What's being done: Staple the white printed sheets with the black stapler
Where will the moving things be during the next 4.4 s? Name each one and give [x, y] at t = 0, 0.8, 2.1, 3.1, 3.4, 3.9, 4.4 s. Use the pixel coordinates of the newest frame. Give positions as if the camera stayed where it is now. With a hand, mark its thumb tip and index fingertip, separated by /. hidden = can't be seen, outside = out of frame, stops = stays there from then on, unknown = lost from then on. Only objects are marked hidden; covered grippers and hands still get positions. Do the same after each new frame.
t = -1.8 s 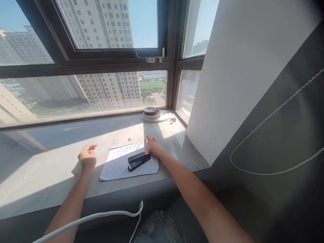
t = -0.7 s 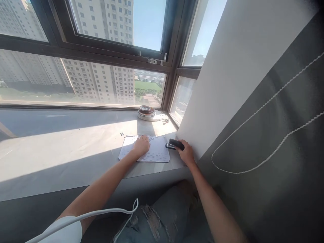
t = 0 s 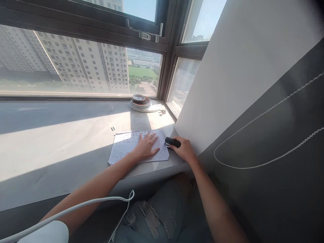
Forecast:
black stapler: [173, 142] [163, 139] [173, 139] [154, 136] [149, 139] stops
left hand: [159, 148]/[160, 138] [159, 147]/[159, 140] [159, 148]/[159, 141] [139, 133]/[139, 128] [131, 132]/[134, 134] [135, 134]/[139, 135] [135, 132]/[139, 135]
right hand: [171, 145]/[171, 141] [160, 130]/[161, 138] [159, 136]/[159, 136] [156, 138]/[155, 133] [155, 136]/[150, 135] [152, 143]/[152, 137] [159, 135]/[155, 136]

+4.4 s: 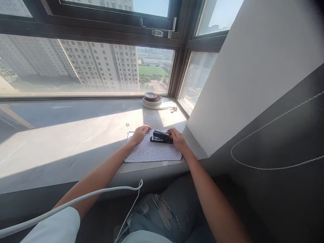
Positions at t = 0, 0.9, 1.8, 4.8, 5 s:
black stapler: [161, 137] [160, 134] [167, 132] [162, 137] [162, 137]
left hand: [148, 128]/[152, 131] [153, 126]/[153, 128] [152, 127]/[151, 128] [133, 123]/[135, 122] [139, 125]/[144, 125]
right hand: [172, 131]/[167, 132] [166, 139]/[160, 135] [169, 136]/[168, 131] [181, 233]/[179, 242] [175, 154]/[171, 156]

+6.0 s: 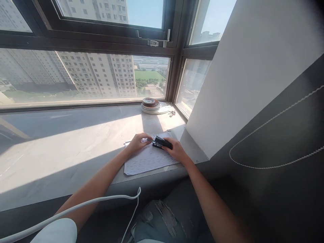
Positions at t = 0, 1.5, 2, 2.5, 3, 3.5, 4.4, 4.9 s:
black stapler: [163, 143] [164, 145] [156, 145] [163, 146] stops
white printed sheets: [151, 156] [151, 156] [151, 156] [151, 156] [151, 156] [152, 151] [165, 148] [165, 148]
left hand: [152, 142]/[153, 139] [151, 143]/[151, 142] [148, 137]/[146, 135] [141, 131]/[142, 134] [146, 138]/[147, 140] [148, 139]/[150, 140] [145, 134]/[147, 136] [141, 131]/[143, 133]
right hand: [162, 147]/[160, 140] [165, 147]/[163, 141] [157, 147]/[155, 140] [171, 133]/[169, 133] [169, 132]/[167, 132] [165, 136]/[161, 136] [175, 129]/[171, 126] [168, 132]/[164, 130]

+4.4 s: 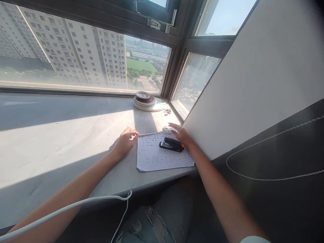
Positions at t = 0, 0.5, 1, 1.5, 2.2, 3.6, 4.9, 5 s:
black stapler: [172, 145] [172, 145] [172, 145] [172, 145] [172, 145] [140, 147] stops
white printed sheets: [162, 153] [162, 153] [97, 170] [110, 169] [145, 159] [133, 159] stops
left hand: [138, 136]/[139, 138] [133, 131]/[135, 134] [81, 121]/[83, 122] [92, 124]/[94, 124] [139, 153]/[141, 141] [128, 157]/[134, 144] [120, 141]/[127, 139] [121, 147]/[130, 144]
right hand: [171, 130]/[167, 126] [163, 133]/[158, 130] [113, 136]/[108, 132] [128, 136]/[121, 129] [158, 133]/[155, 130] [141, 151]/[139, 146] stops

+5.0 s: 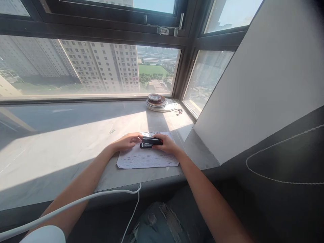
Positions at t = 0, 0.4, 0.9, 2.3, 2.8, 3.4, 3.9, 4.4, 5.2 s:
strip of staples: hidden hidden hidden hidden hidden hidden [137, 128] [141, 133] [141, 132]
left hand: [136, 144]/[144, 142] [145, 153]/[146, 144] [145, 150]/[145, 146] [124, 121]/[143, 129] [128, 121]/[142, 126] [142, 132]/[145, 133] [137, 125]/[136, 125] [143, 134]/[141, 129] [143, 133]/[140, 129]
right hand: [152, 147]/[150, 141] [152, 143]/[150, 140] [160, 134]/[165, 140] [160, 134]/[162, 140] [153, 143]/[151, 138] [155, 142]/[146, 142] [153, 144]/[154, 137] [151, 142]/[151, 137] [145, 133]/[145, 137]

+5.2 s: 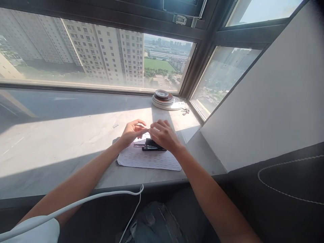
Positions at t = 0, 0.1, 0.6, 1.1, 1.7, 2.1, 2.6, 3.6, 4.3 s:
black stapler: [153, 145] [153, 145] [153, 145] [153, 145] [153, 145] [153, 145] [158, 144] [162, 141] [162, 141]
strip of staples: [148, 130] [148, 130] [180, 123] stops
strip of staples: [115, 126] [115, 126] [115, 126] hidden hidden hidden [146, 131] [148, 138] hidden
left hand: [149, 131]/[145, 127] [149, 130]/[145, 127] [144, 124]/[142, 124] [117, 126]/[116, 124] [135, 125]/[136, 124] [140, 129]/[142, 130] [146, 130]/[146, 129] [152, 141]/[153, 141] [144, 142]/[147, 141]
right hand: [151, 131]/[150, 136] [151, 130]/[150, 136] [183, 124]/[182, 125] [184, 124]/[184, 125] [187, 123]/[186, 126] [176, 124]/[175, 127] [162, 147]/[162, 145] [165, 144]/[166, 141] [166, 143]/[166, 141]

